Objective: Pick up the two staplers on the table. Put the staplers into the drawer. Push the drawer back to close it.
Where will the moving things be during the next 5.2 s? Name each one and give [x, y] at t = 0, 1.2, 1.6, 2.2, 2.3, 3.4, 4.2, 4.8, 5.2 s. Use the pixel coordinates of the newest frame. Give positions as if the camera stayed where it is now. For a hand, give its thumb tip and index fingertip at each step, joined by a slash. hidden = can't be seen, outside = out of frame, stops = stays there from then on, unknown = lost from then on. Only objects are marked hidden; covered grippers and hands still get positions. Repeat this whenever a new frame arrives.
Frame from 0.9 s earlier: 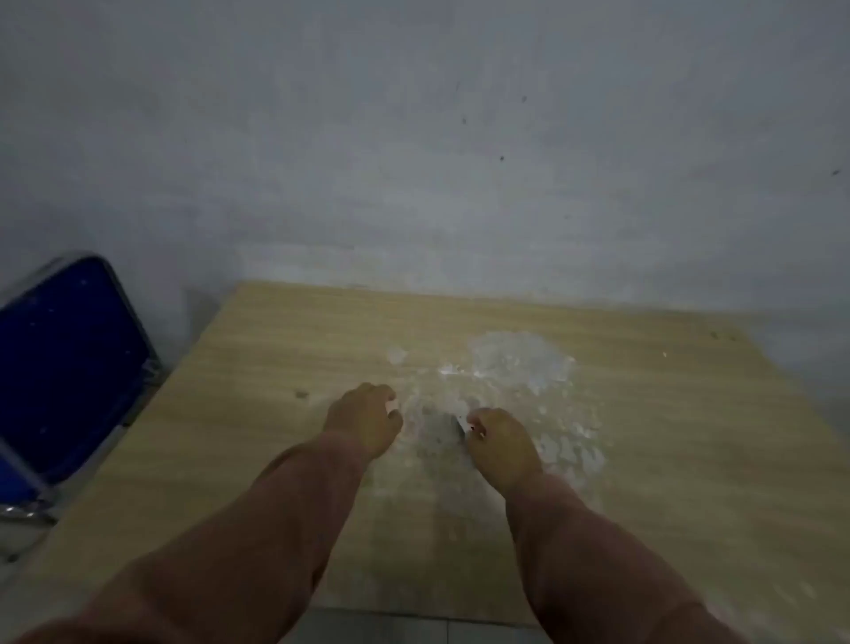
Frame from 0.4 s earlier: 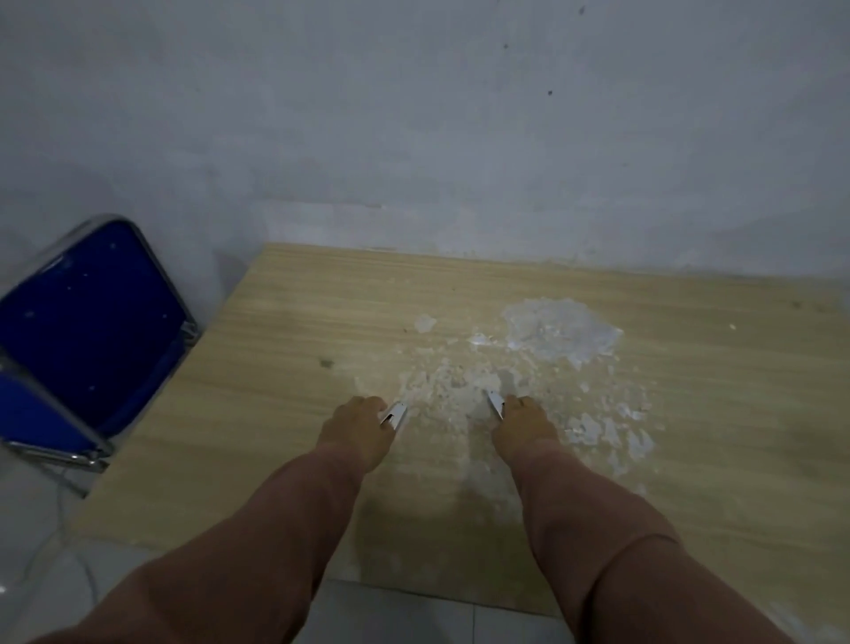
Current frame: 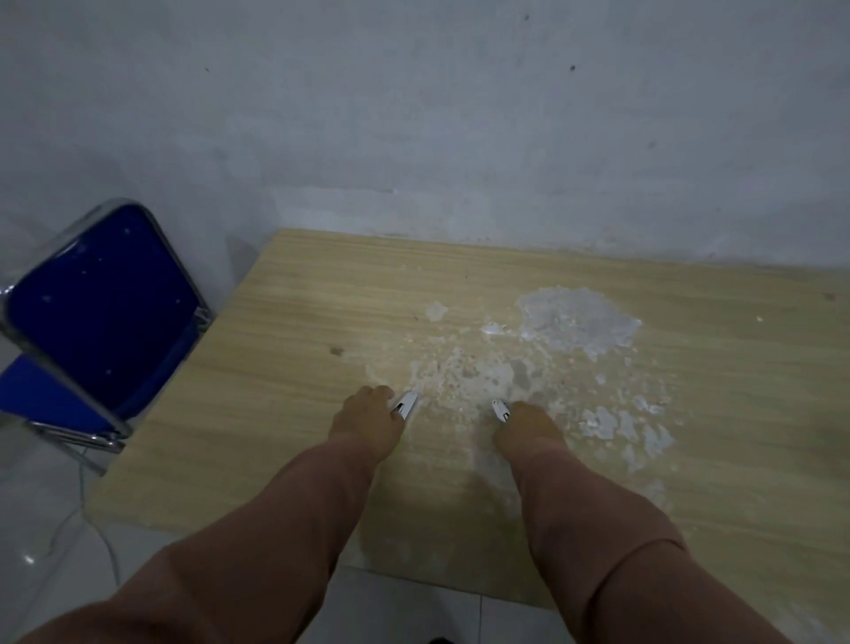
silver and yellow-green stapler: [402, 408] [686, 559] outside outside outside outside outside outside hidden
silver and purple stapler: [503, 414] [774, 583] outside outside outside outside outside outside hidden
left hand: [397, 411]/[389, 392] [700, 528]/[704, 537] outside outside outside outside/[849, 571] outside/[837, 565] stops
right hand: [507, 428]/[508, 420] [741, 562]/[750, 571] outside outside outside outside outside outside outside

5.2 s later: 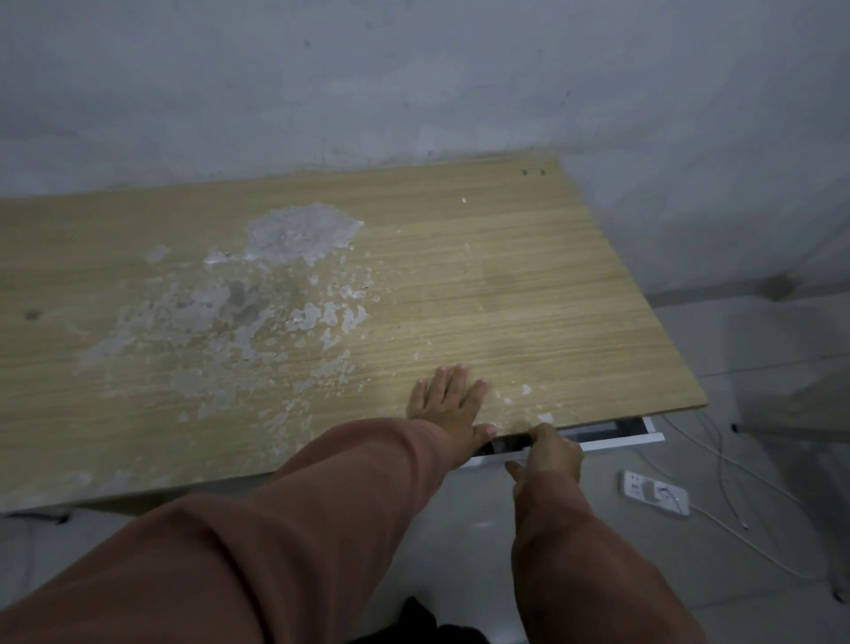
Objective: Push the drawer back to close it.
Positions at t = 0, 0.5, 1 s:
left hand: [491, 423]/[482, 377] [491, 423]/[481, 378] [448, 418]/[444, 363]
right hand: [527, 432]/[528, 432] [517, 415]/[523, 412] [481, 394]/[524, 383]

